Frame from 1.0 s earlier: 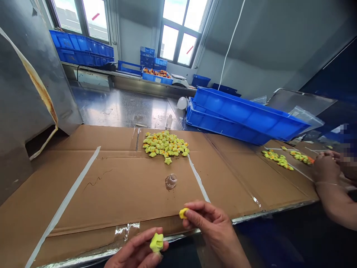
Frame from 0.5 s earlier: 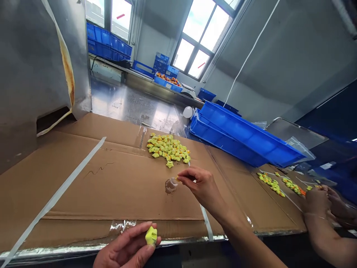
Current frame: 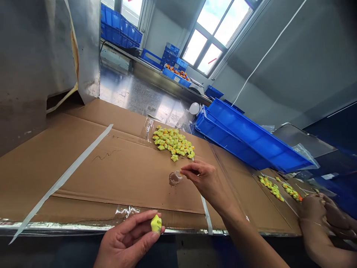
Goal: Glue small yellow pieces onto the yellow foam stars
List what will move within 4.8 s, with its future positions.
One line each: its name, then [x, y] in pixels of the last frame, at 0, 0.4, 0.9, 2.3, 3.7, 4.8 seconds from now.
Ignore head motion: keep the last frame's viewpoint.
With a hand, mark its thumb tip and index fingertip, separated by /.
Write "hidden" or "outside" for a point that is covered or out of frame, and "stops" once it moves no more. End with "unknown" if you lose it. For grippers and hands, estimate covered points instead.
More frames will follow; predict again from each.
yellow foam star: [156, 224] [156, 224] [156, 224] [156, 222] [176, 222] [175, 224]
small orange-yellow piece: hidden hidden hidden [185, 171] [183, 211] [178, 218]
left hand: [162, 230]/[158, 214] [161, 230]/[158, 214] [161, 230]/[158, 214] [161, 227]/[157, 212] [182, 233]/[173, 211] [182, 238]/[172, 215]
right hand: [183, 170]/[181, 172] [182, 170]/[180, 173] [182, 170]/[179, 174] [185, 166]/[187, 168] [184, 208]/[185, 206] [178, 215]/[177, 215]

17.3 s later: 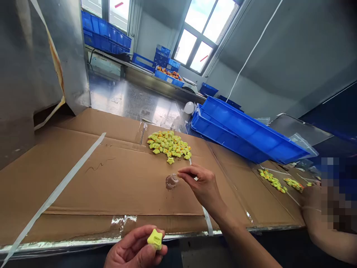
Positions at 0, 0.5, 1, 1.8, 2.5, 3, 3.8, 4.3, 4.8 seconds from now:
yellow foam star: hidden [154, 240] [154, 240] [153, 240] [153, 240] [154, 241] [164, 234] stops
small orange-yellow piece: hidden hidden hidden [178, 177] [179, 177] [182, 180] [179, 222] [169, 226] [168, 227]
right hand: [180, 172]/[178, 174] [177, 173]/[175, 175] [176, 173]/[175, 176] [179, 172]/[178, 174] [180, 172]/[180, 174] [183, 175]/[184, 177] [181, 216]/[182, 216] [170, 220]/[172, 222] [168, 223]/[169, 225]

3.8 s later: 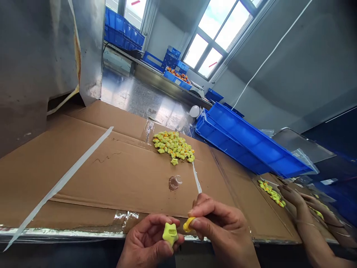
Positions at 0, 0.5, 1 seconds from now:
small orange-yellow piece: [188, 224] [177, 227] [174, 228]
right hand: [190, 218]/[191, 218] [178, 221]/[179, 223] [175, 223]/[175, 225]

